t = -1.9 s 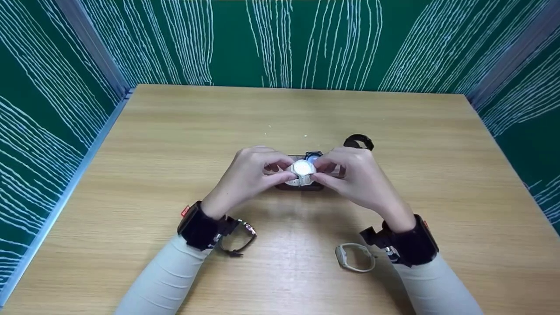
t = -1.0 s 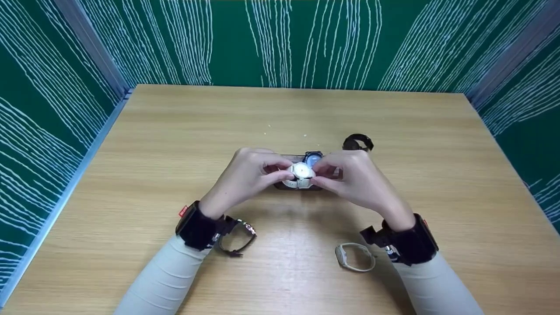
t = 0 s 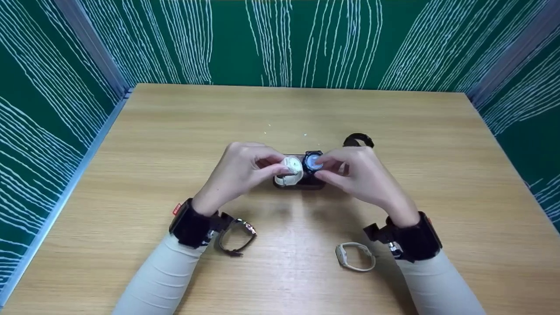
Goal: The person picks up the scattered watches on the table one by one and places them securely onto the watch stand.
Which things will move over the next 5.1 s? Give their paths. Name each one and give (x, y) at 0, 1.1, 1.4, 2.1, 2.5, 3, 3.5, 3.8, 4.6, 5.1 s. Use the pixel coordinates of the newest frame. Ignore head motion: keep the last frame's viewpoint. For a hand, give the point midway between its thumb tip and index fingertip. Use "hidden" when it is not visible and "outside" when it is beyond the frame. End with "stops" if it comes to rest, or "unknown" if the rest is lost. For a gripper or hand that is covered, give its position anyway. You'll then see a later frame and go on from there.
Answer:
white round-faced watch: (291, 169) (252, 137) (251, 139) (251, 145) (252, 148) (253, 151) (253, 153) stops
left hand: (298, 164) (260, 133) (259, 135) (261, 143) (263, 147) (262, 151) (261, 156) (260, 158) stops
right hand: (327, 169) (353, 156) (351, 159) stops

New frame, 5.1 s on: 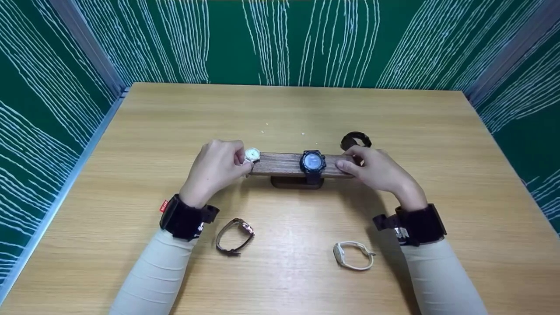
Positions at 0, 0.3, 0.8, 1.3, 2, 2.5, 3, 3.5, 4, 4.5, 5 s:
white round-faced watch: (252, 156) (253, 157) (254, 158) (256, 158) (258, 159) (261, 159) (263, 159) (264, 159) (265, 159) (268, 159) (271, 160)
left hand: (257, 162) (256, 165) (260, 167) (262, 168) (264, 168) (265, 168) (268, 170) (271, 170) (272, 170) stops

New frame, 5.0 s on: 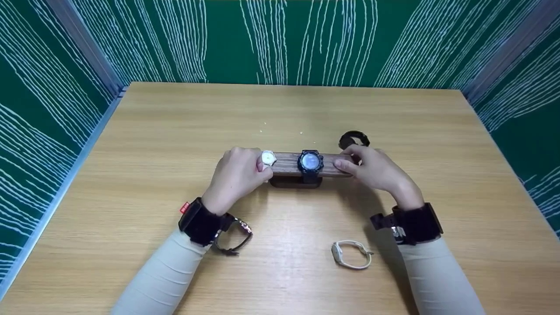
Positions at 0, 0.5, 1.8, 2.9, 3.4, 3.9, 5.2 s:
white round-faced watch: (269, 159) (272, 160) (278, 160) (284, 160) (287, 161) stops
left hand: (274, 170) (277, 170) (283, 172) (289, 172) (291, 172) (295, 173) (299, 174)

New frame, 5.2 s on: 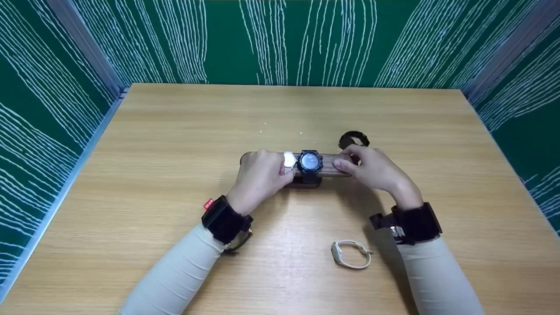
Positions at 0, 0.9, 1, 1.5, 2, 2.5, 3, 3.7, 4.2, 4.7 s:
rose-gold watch with dark strap: (242, 242) (242, 242) (242, 242) (242, 242) (242, 242) (242, 242) (232, 235) (230, 234) (229, 228) (242, 204)
left hand: (298, 174) (281, 172) (276, 173) (261, 186) (250, 210) (245, 223) (244, 225) (245, 221) (248, 217) (260, 197)

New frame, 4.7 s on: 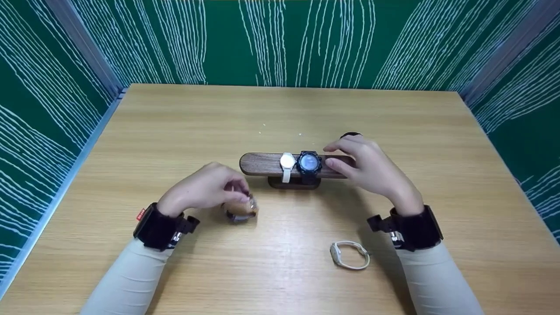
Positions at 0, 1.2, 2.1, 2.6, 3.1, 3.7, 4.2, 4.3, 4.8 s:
rose-gold watch with dark strap: (243, 207) (303, 162) (303, 159) (303, 161) (303, 162) (302, 165) (303, 162) (304, 161) (324, 145)
left hand: (260, 198) (304, 158) (302, 156) (302, 159) (303, 162) (302, 164) (303, 161) (303, 161) (282, 146)
right hand: (337, 155) (318, 168) (320, 166) (321, 166) (320, 168) (320, 170) (322, 166) (324, 164) (345, 148)

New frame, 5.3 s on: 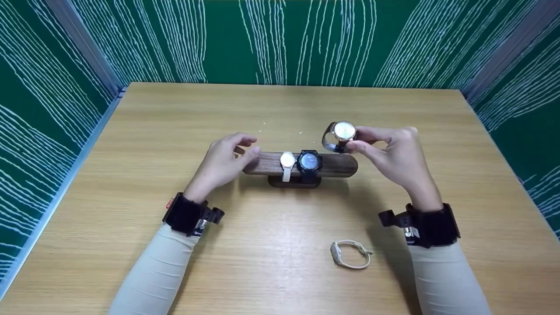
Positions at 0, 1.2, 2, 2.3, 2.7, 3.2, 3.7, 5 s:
rose-gold watch with dark strap: (341, 135) (351, 136) (352, 144) (350, 148) (350, 153) (349, 156) (350, 159) (347, 163)
left hand: (270, 143) (269, 156) (267, 159) stops
right hand: (360, 136) (368, 136) (366, 150) (365, 153) (365, 160) (366, 163) (367, 167) (361, 177)

